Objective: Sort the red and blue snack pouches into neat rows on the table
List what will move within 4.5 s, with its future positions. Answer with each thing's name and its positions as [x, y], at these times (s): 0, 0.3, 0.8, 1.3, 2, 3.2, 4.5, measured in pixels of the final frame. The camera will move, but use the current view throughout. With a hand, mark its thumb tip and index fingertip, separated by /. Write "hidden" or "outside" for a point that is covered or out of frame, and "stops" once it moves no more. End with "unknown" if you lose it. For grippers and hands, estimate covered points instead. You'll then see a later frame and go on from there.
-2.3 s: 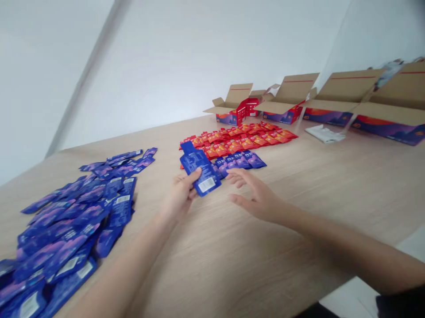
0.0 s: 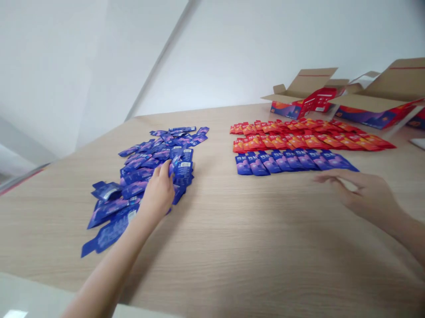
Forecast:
blue snack pouch: [174, 177] [309, 161] [340, 173] [367, 156] [347, 155] [356, 159] [356, 159]
blue snack pouch: hidden hidden hidden hidden hidden [177, 154] [402, 147]
left hand: [173, 175]/[172, 160] [275, 183]/[282, 146] [345, 157]/[331, 164] [339, 152]/[351, 163] [348, 174]/[348, 166] [192, 167]/[182, 159] [355, 167]/[354, 155]
right hand: [326, 178]/[313, 177] [291, 170]/[280, 172] [363, 172]/[353, 163] [400, 165]/[371, 155] [363, 165]/[349, 156] [393, 184]/[378, 179] outside/[403, 152]

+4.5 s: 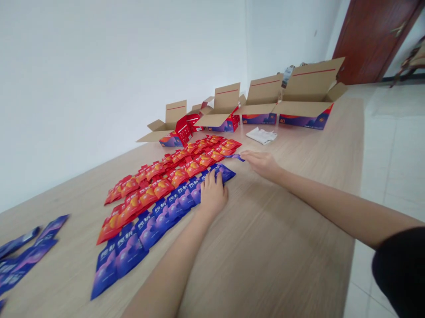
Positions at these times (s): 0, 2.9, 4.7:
blue snack pouch: [236, 157] [239, 167] [239, 167]
blue snack pouch: hidden [262, 173] [245, 159]
left hand: [225, 186]/[221, 173] [249, 171]/[250, 170] outside
right hand: [249, 160]/[238, 160] [279, 164]/[268, 169] unknown

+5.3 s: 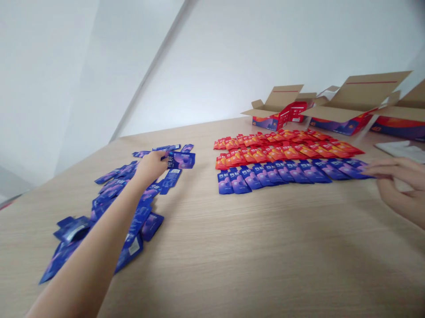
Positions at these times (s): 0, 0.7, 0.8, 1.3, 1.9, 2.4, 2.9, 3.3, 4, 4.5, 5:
blue snack pouch: [180, 160] [384, 201] outside [383, 158] [381, 162] [392, 170] stops
blue snack pouch: [170, 180] [170, 180] [170, 180] [170, 180] [170, 180] [170, 180] [169, 183] [173, 202] [239, 204] [248, 176] [233, 181]
left hand: [168, 161]/[170, 162] [362, 178]/[362, 179] [356, 173]/[355, 167] [380, 206]/[387, 202] [385, 208]/[389, 201] [298, 229]/[303, 218] [136, 235]/[149, 228] [142, 236]/[147, 219] [226, 199]/[219, 212] [236, 185]/[239, 191] [233, 195]/[233, 190]
right hand: [375, 176]/[358, 173] outside/[418, 197] outside [417, 168]/[390, 159] [401, 175]/[376, 159] [347, 173]/[338, 178] [179, 182]/[168, 178] [190, 197]/[189, 198] [249, 230]/[234, 216] [260, 179]/[246, 175] [239, 183]/[230, 180]

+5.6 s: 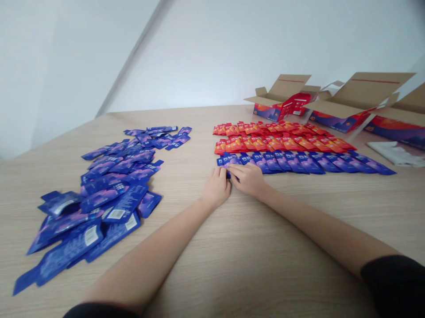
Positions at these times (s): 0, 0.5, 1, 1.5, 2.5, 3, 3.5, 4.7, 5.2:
blue snack pouch: [230, 168] [231, 167] [230, 167] [238, 168] stops
blue snack pouch: [125, 204] [125, 204] [125, 204] [126, 204] [258, 171] [250, 164] stops
blue snack pouch: [65, 253] [65, 253] [65, 253] [65, 253] [65, 253] [65, 253] [64, 265] [277, 240] [274, 159]
blue snack pouch: [114, 236] [114, 236] [114, 236] [114, 236] [114, 236] [114, 236] [116, 231] [234, 252] [236, 231]
left hand: [227, 180]/[230, 174] [227, 180]/[230, 173] [226, 179]/[227, 172] [138, 207]/[125, 206] [214, 181]/[221, 183] unknown
right hand: [232, 173]/[227, 170] [233, 174]/[228, 167] [232, 178]/[226, 172] [239, 176]/[230, 173] [274, 176]/[256, 172] [258, 168]/[246, 162] [266, 171]/[257, 171] [307, 231]/[289, 232] [285, 159]/[270, 156]

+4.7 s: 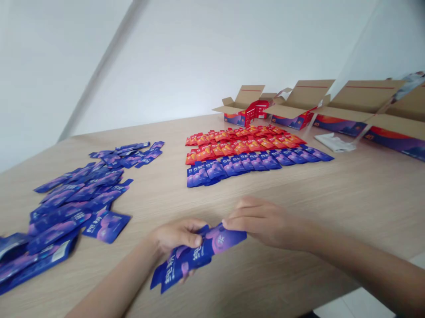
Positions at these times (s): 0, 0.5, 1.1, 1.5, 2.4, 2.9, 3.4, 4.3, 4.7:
blue snack pouch: [219, 240] [233, 164] [229, 167] [229, 168] [229, 168] [229, 168] [229, 168] [229, 168] hidden
blue snack pouch: [183, 261] [196, 239] [198, 239] [200, 231] [243, 160] [238, 164] [237, 166] [237, 166] hidden
blue snack pouch: [106, 225] [106, 225] [106, 225] [106, 225] [106, 225] [106, 225] [105, 229] [201, 222] [265, 156]
left hand: [201, 246]/[206, 246] [206, 221]/[207, 219] [211, 222]/[213, 221] [216, 216]/[218, 225] [233, 172]/[235, 164] [231, 172]/[232, 169] [106, 232]/[100, 212] [189, 227]/[190, 244] [235, 173]/[242, 163]
right hand: [240, 226]/[226, 231] [242, 163]/[231, 162] [235, 172]/[225, 167] [231, 221]/[215, 199] [253, 162]/[243, 161] [245, 173]/[237, 166] [245, 180]/[237, 183] [212, 221]/[208, 209] [279, 159]/[267, 156]

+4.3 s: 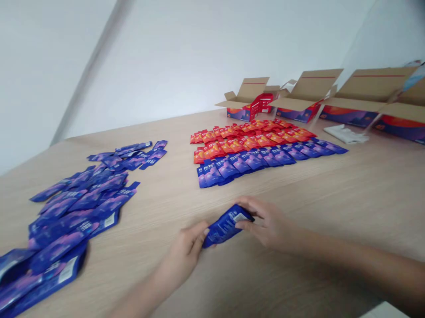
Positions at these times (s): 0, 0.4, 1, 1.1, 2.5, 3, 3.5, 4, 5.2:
blue snack pouch: [226, 226] [284, 151] [268, 155] [267, 154] hidden hidden hidden hidden hidden
blue snack pouch: hidden hidden hidden hidden [108, 174] [74, 150] [150, 181] [232, 214] [232, 253]
blue snack pouch: hidden hidden hidden hidden hidden hidden [234, 219] [263, 202] [239, 226]
left hand: [212, 232]/[214, 250] [251, 170]/[257, 159] [259, 171]/[260, 163] [260, 171]/[260, 163] [114, 173]/[107, 170] [82, 151]/[82, 154] unknown
right hand: [238, 224]/[232, 212] [300, 153]/[287, 151] [270, 163]/[260, 160] [269, 165]/[259, 161] [280, 186]/[275, 182] [277, 186]/[271, 188] [268, 232]/[248, 217] [269, 213]/[260, 209] [245, 215]/[246, 222]

